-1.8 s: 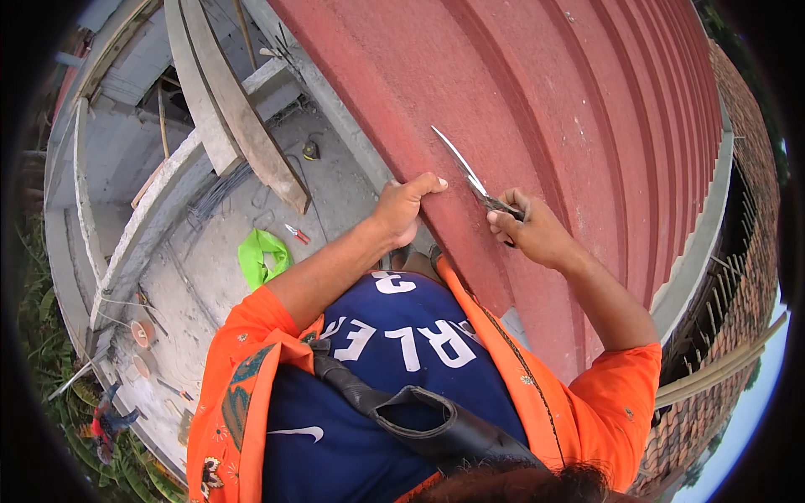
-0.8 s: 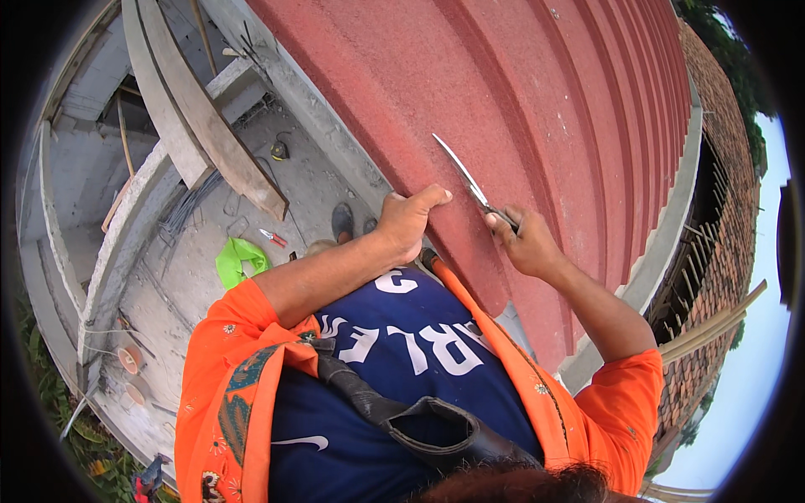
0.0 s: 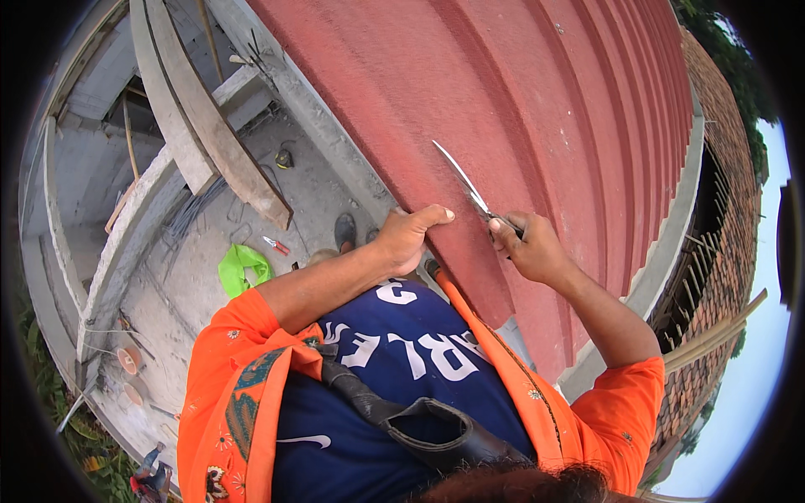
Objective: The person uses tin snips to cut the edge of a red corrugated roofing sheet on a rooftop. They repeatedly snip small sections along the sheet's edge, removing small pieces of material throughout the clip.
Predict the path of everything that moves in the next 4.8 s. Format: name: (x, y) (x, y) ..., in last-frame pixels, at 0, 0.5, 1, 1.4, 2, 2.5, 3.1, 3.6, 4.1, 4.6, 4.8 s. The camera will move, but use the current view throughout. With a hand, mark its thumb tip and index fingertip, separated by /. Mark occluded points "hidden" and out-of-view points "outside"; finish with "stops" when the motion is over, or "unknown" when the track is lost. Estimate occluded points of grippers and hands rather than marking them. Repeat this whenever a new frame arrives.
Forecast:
metal tin snips: (482, 206) (480, 198) (473, 194) (474, 195) (466, 183) (465, 179) (462, 175) (459, 168) (449, 154) (450, 150) (444, 148)
narrow red roofing strip: (470, 262) (474, 260) (472, 257) (473, 254) (481, 251) (489, 251) (493, 261) (499, 263) (491, 262) stops
left hand: (449, 213)/(450, 198) (451, 216)/(454, 203) (449, 213)/(452, 202) (451, 217)/(453, 199) (446, 217)/(451, 199) (450, 223)/(458, 210) stops
right hand: (490, 222)/(499, 244) (493, 217)/(506, 239) (485, 212)/(497, 233) (484, 212)/(498, 235) (480, 201)/(492, 228) (481, 199)/(495, 225) (479, 195)/(494, 219) (473, 187)/(488, 210) (464, 172)/(481, 199) (463, 167)/(481, 191) (460, 164)/(476, 189)

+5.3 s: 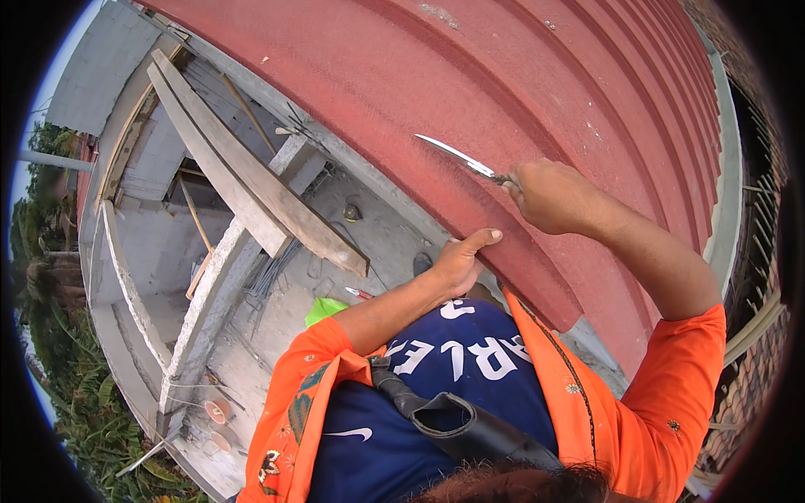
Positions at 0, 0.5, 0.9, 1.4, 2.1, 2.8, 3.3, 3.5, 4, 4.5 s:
metal tin snips: (482, 170) (495, 174) (526, 245) hidden hidden (356, 243) (359, 256) (359, 248) (369, 221) (375, 208)
narrow red roofing strip: (518, 262) (510, 259) (492, 240) stops
left hand: (496, 233)/(502, 225) (497, 232)/(501, 224) (488, 256)/(490, 245) outside outside (355, 235)/(362, 244) (363, 162)/(383, 164) (380, 130)/(400, 141) (384, 143)/(387, 154) (387, 145)/(386, 156)
right hand: (508, 183)/(527, 193) (541, 192)/(552, 204) (538, 277)/(527, 287) (482, 321)/(477, 314) (422, 320)/(419, 296) (334, 282)/(351, 271) (322, 276)/(336, 279) (319, 266)/(339, 265) (327, 231)/(349, 234) (342, 214)/(347, 229)

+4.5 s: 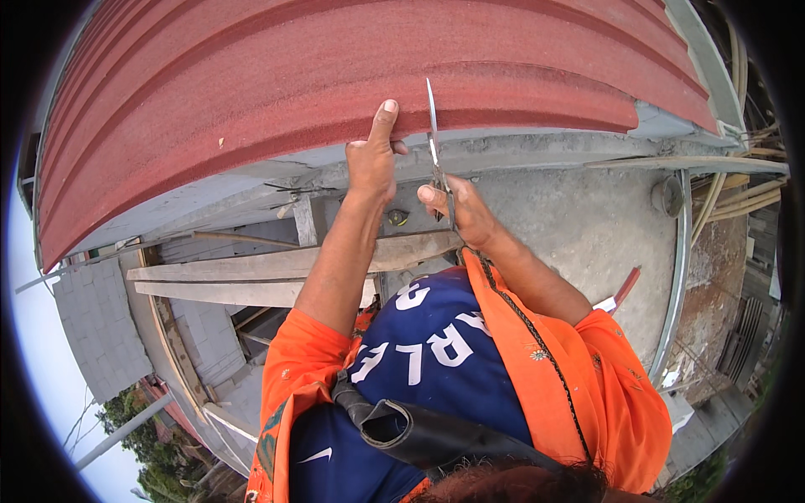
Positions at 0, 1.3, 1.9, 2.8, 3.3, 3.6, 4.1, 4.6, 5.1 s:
metal tin snips: (438, 163) (438, 148) (448, 118) (447, 121) (444, 111) (447, 109) (444, 106) (448, 89) (444, 93)
left hand: (393, 105)/(398, 119) (393, 100)/(399, 108) (395, 75)/(406, 88) (397, 89)/(411, 93) (397, 89)/(415, 97) (398, 92)/(416, 96) (397, 89)/(414, 92) (395, 70)/(413, 78) (394, 77)/(411, 83)
right hand: (419, 193)/(430, 206) (419, 162)/(431, 191) (444, 122)/(450, 174) (430, 128)/(433, 171) (430, 109)/(416, 151) (430, 118)/(420, 152) (428, 107)/(420, 154) (439, 90)/(451, 148) (427, 104)/(418, 143)

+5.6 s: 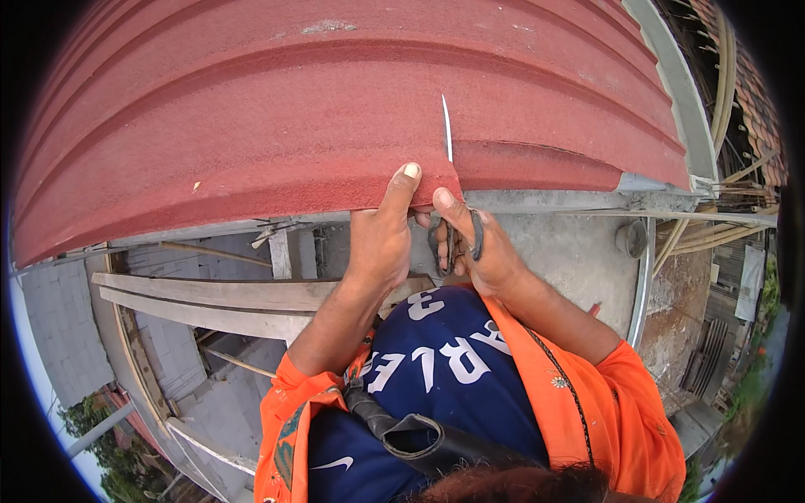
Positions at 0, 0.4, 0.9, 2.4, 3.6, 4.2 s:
metal tin snips: (453, 182) (451, 184) (448, 192) (543, 269) (537, 203) (580, 228)
narrow red roofing strip: (541, 167) (541, 167) (541, 167) (541, 167) (525, 234) (483, 259)
left hand: (411, 168)/(426, 175) (409, 167)/(425, 175) (406, 164)/(421, 175) (445, 202)/(401, 168) (468, 194)/(452, 191) (447, 204)/(425, 202)
right hand: (444, 188)/(426, 234) (442, 193)/(419, 226) (433, 195)/(414, 221) (505, 302)/(516, 294) (560, 242)/(562, 224) (594, 260)/(598, 248)

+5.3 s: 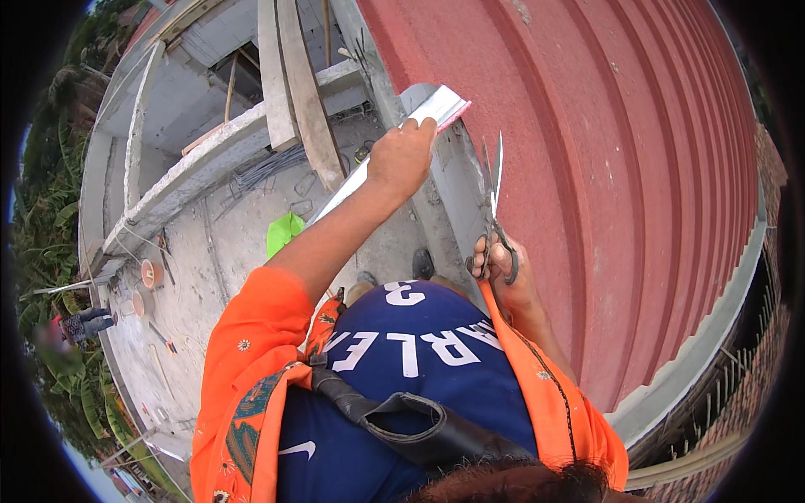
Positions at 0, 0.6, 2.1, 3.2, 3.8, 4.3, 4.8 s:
metal tin snips: (491, 214) (485, 176) (458, 107) (458, 90) (460, 88) (460, 91) (457, 82)
narrow red roofing strip: (384, 163) (354, 143) (354, 156) (367, 162) (366, 158) (371, 146) (372, 138)
left hand: (423, 149)/(421, 134) (394, 114)/(392, 94) (396, 114)/(390, 98) (403, 120)/(402, 101) (401, 121)/(402, 103) (398, 126)/(400, 108) (396, 127)/(400, 109)
right hand: (496, 244)/(478, 248) (492, 189)/(482, 213) (447, 112)/(455, 142) (455, 87)/(463, 127) (458, 90)/(465, 125) (454, 99)/(463, 132) (439, 97)/(461, 127)

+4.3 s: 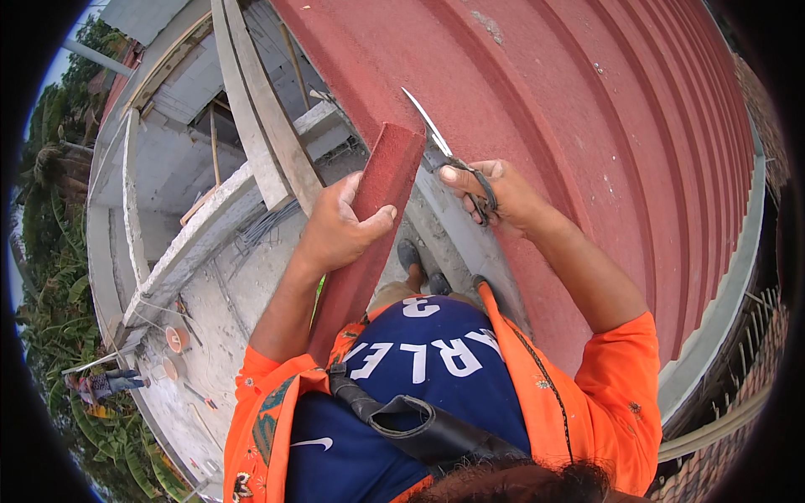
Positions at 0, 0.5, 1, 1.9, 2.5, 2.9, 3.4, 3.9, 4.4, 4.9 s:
metal tin snips: (447, 153) (441, 143) (435, 136) (446, 140) (438, 147) (442, 139) (441, 147) (443, 141) (440, 138) (441, 144)
left hand: (391, 208)/(388, 182) (389, 211)/(388, 185) (375, 277)/(379, 241) (317, 244)/(310, 240) (408, 132)/(409, 133) (407, 126)/(410, 121) (408, 132)/(410, 128) (410, 134)/(417, 128) stops
right hand: (442, 169)/(457, 193) (426, 170)/(454, 188) (433, 144)/(451, 178) (460, 152)/(469, 163) (462, 155)/(464, 170) (455, 149)/(468, 189) (439, 166)/(447, 190) (452, 151)/(462, 190) (463, 133)/(462, 179) (433, 169)/(456, 189)

